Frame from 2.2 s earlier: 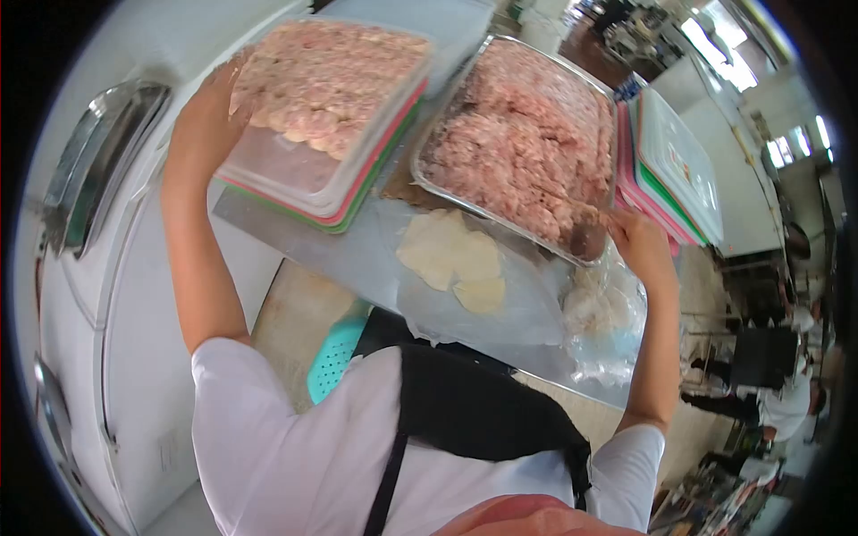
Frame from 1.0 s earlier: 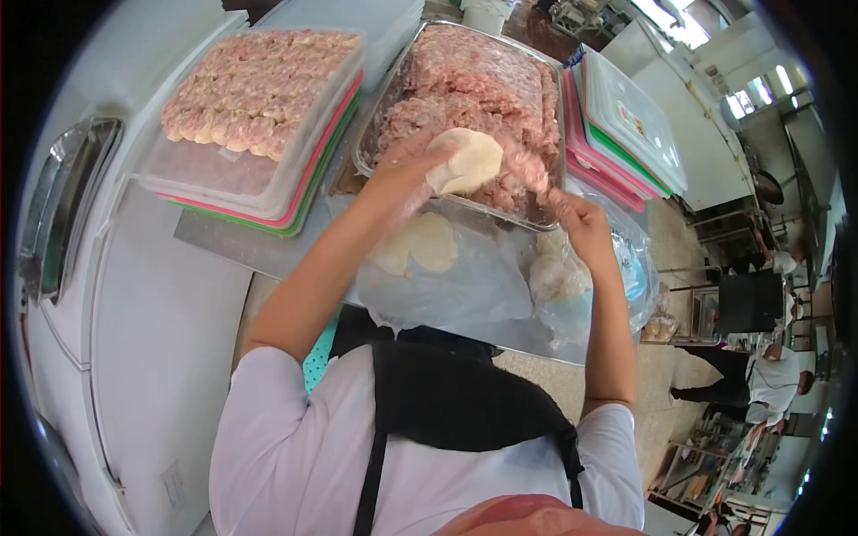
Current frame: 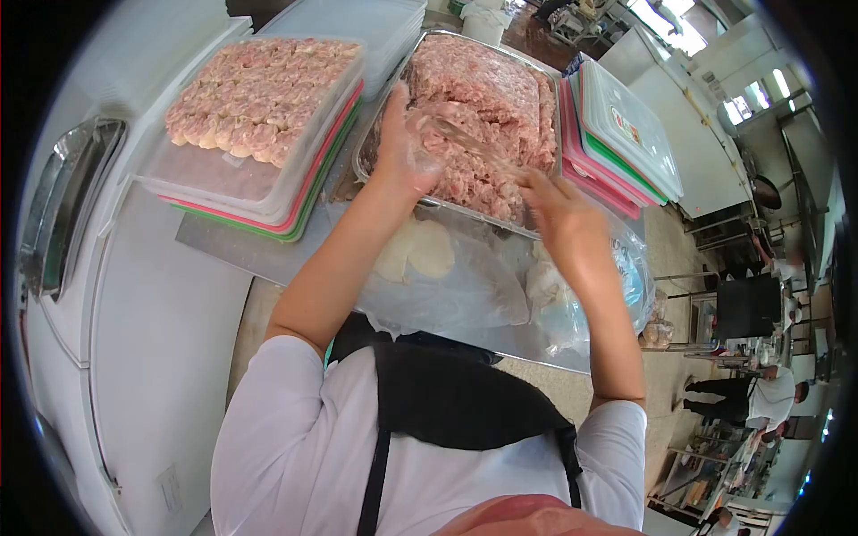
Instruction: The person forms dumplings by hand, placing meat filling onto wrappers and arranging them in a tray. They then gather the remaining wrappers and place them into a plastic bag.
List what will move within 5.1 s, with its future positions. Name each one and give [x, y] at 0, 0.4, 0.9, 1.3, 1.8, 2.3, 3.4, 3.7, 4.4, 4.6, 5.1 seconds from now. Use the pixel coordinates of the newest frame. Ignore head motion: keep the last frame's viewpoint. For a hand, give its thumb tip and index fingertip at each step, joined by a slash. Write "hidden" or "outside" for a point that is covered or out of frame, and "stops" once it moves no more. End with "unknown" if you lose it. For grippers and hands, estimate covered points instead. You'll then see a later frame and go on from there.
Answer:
metal spreading knife: [480, 149] [520, 186] [500, 170] [526, 186] [474, 170] [516, 172] [511, 165] [527, 199] [523, 219] [548, 188] [547, 210]
dumpling wrapper with meat filling: [426, 138] [452, 139] [435, 153] [441, 147] [439, 153] [357, 116] [168, 133] stops
dumpling wrapper with meat filling: [430, 249] [430, 249] [430, 249] [430, 249] [430, 249] [430, 249] [430, 249] [430, 249] [438, 224] [451, 178] [407, 151]
left hand: [397, 88]/[443, 98] [464, 158]/[467, 106] [449, 175]/[442, 144] [459, 174]/[456, 138] [456, 188]/[453, 138] [378, 152]/[374, 109] [161, 129]/[153, 88] [373, 190]/[382, 169] [431, 202]/[439, 197] [447, 151]/[451, 144] [408, 137]/[415, 132]
right hand: [531, 199]/[532, 176] [542, 204]/[536, 201] [532, 194]/[533, 175] [548, 202]/[549, 189] [523, 202]/[527, 182] [528, 195]/[526, 177] [525, 190]/[517, 185] [547, 209]/[553, 211] [543, 225]/[543, 225] [559, 202]/[552, 197] [571, 211]/[591, 219]

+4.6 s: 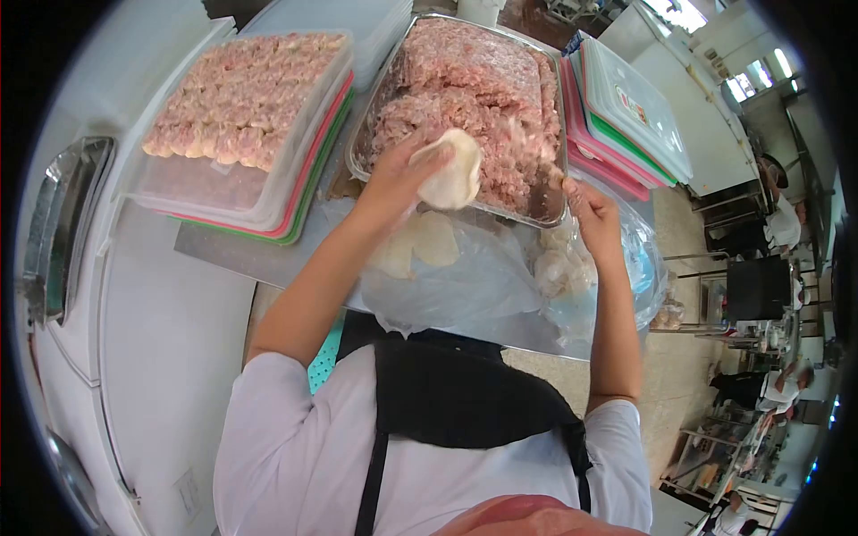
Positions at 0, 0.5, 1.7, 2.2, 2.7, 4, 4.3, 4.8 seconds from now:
metal spreading knife: [554, 174] [554, 199] [503, 155] [502, 201] [504, 154] [531, 187] [479, 176] [485, 151]
dumpling wrapper with meat filling: [450, 169] [401, 144] [466, 128] [403, 124] [437, 130] [436, 144] [449, 149] [438, 134]
left hand: [443, 142]/[448, 133] [401, 130]/[408, 123] [427, 100]/[460, 95] [364, 102]/[397, 98] [387, 96]/[434, 98] [459, 175]/[453, 140] [457, 188]/[466, 135] [459, 165]/[453, 129]
right hand: [566, 189]/[559, 184] [579, 200]/[600, 207] [525, 178]/[519, 170] [529, 207]/[540, 211] [550, 185]/[547, 167] [552, 202]/[555, 187] [525, 214]/[523, 198] [547, 195]/[546, 173]

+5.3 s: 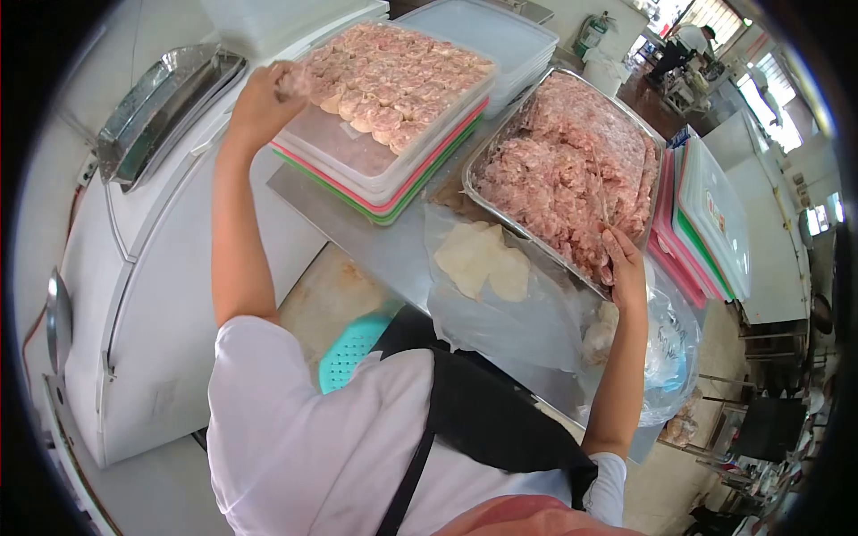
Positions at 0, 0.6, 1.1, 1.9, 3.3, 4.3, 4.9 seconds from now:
metal spreading knife: [603, 217] [602, 211] [600, 209] hidden [595, 197] [575, 178] [578, 202]
dumpling wrapper with meat filling: [291, 82] [389, 145] [372, 152] [390, 149] stops
dumpling wrapper with meat filling: hidden hidden hidden [512, 275] [566, 163] [533, 158] [546, 173]
left hand: [314, 93]/[304, 61] [382, 167]/[409, 110] [379, 146]/[400, 92] [514, 286]/[520, 278] [558, 138]/[577, 141] [504, 103]/[540, 130] [552, 211]/[578, 176]
right hand: [607, 232]/[599, 226] [605, 238]/[597, 230] [602, 239]/[596, 230] [532, 219]/[546, 229] [601, 207]/[586, 204] [614, 237]/[613, 208] [613, 259]/[608, 241]

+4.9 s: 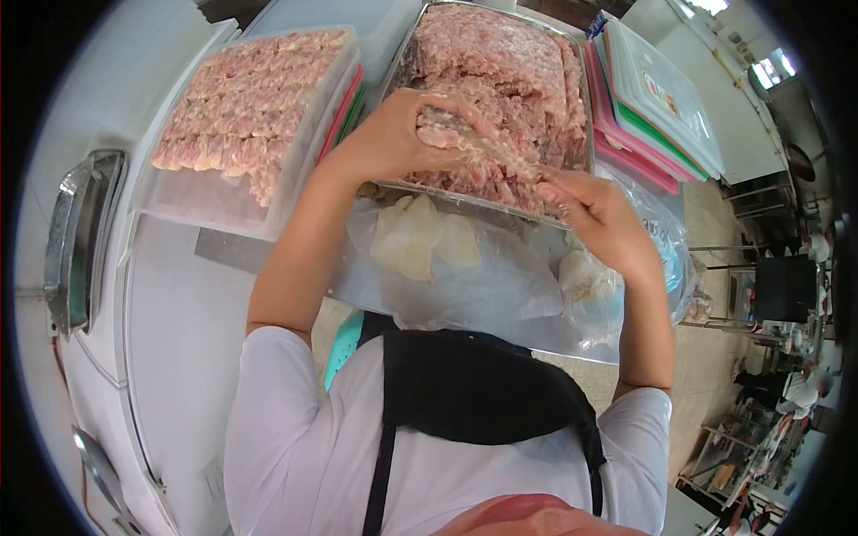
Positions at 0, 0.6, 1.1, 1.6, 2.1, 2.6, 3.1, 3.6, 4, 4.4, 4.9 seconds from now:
metal spreading knife: [488, 147] [538, 162] [464, 180] [522, 145] [527, 146] [530, 140] [496, 151] [549, 154] [545, 154] [544, 151] [521, 155]
dumpling wrapper with meat filling: [437, 130] [415, 119] [378, 115] [461, 134] [451, 126] [438, 132] [448, 135] [326, 125] [222, 207] [244, 201] [251, 210]
left hand: [459, 171]/[478, 117] [428, 155]/[430, 89] [408, 132]/[391, 108] [487, 167]/[479, 143] [482, 154]/[467, 122] [459, 164]/[463, 122] [468, 172]/[468, 120] [344, 173]/[349, 123] [228, 224]/[215, 157] [249, 219]/[244, 149] [236, 186]/[235, 139]
right hand: [552, 199]/[540, 178] [563, 167]/[556, 155] [490, 182]/[502, 188] [588, 187]/[581, 169] [579, 174]/[579, 156] [575, 184]/[568, 169] [561, 185]/[563, 163] [591, 201]/[590, 178] [584, 195]/[582, 178] [584, 198]/[584, 185] [568, 200]/[567, 186]

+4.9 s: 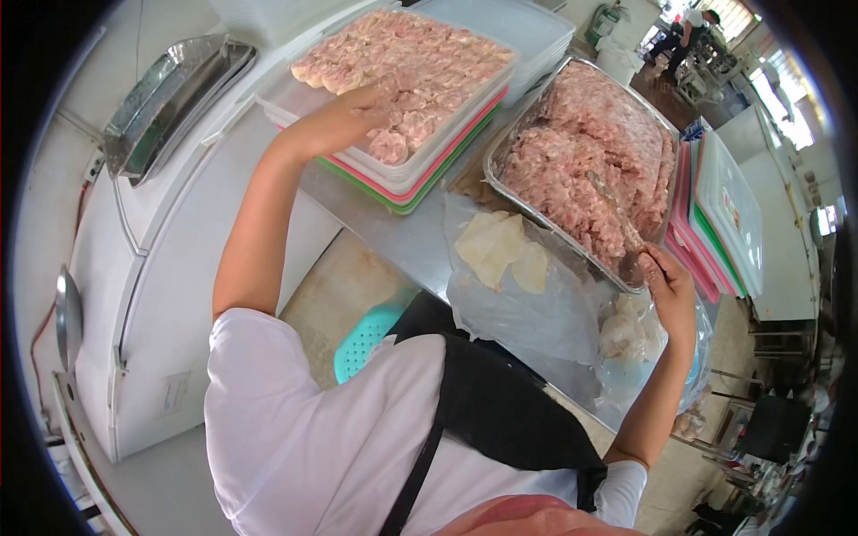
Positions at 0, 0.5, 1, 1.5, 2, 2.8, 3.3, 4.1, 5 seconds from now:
metal spreading knife: [618, 213] [610, 220] [600, 217] [607, 222] [604, 226] [612, 212] [632, 230] [580, 235] [614, 219]
dumpling wrapper with meat filling: [530, 268] [530, 268] [530, 268] [530, 268] [530, 268] [530, 268] [534, 276] [532, 290] [516, 239]
left hand: [391, 123]/[400, 86] [386, 130]/[405, 92] [382, 123]/[403, 85] [329, 92]/[342, 57] [352, 114]/[378, 71] [424, 132]/[443, 109] [536, 279]/[546, 270] [543, 278]/[547, 278] [526, 255]/[523, 249]
right hand: [642, 261]/[643, 252] [635, 266]/[638, 253] [630, 260]/[632, 248] [626, 260]/[627, 249] [623, 256]/[625, 248] [649, 239]/[653, 236] [644, 238]/[656, 246] [595, 245]/[603, 258] [589, 236]/[598, 240]

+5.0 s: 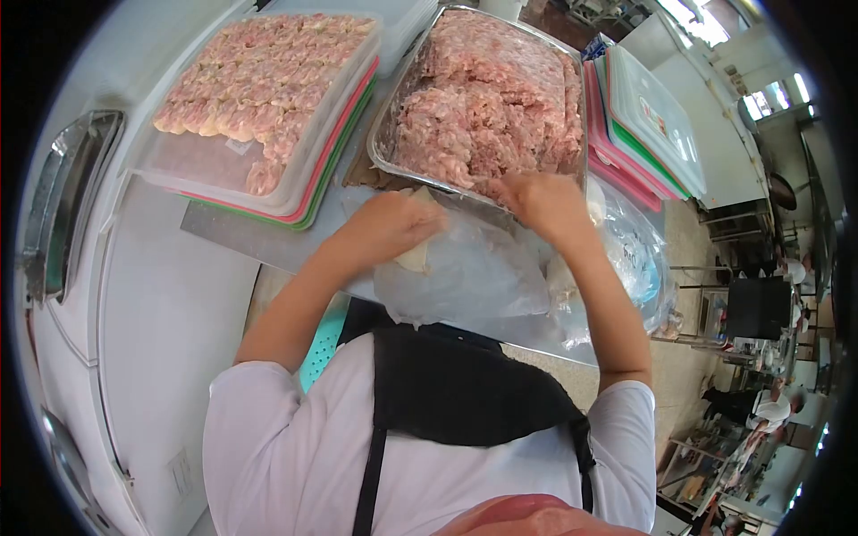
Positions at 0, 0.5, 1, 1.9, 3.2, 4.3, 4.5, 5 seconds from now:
metal spreading knife: [525, 164] [546, 148] [523, 146] [548, 136] [509, 157] [557, 151] [550, 151] [520, 170]
dumpling wrapper with meat filling: [426, 214] [511, 163] [491, 121] [472, 103] [472, 140] [235, 151] [244, 148] hidden
left hand: [439, 232]/[434, 225] [498, 144]/[515, 143] [451, 93]/[487, 86] [489, 125]/[485, 65] [486, 170]/[487, 119] [234, 174]/[229, 104] [251, 156]/[245, 95] [251, 141]/[250, 78]
right hand: [502, 189]/[514, 190] [524, 164]/[538, 140] [530, 180]/[532, 158] [576, 179]/[561, 176] [566, 199]/[564, 181] [586, 202]/[584, 186] [579, 204]/[579, 188] [569, 202]/[568, 183]

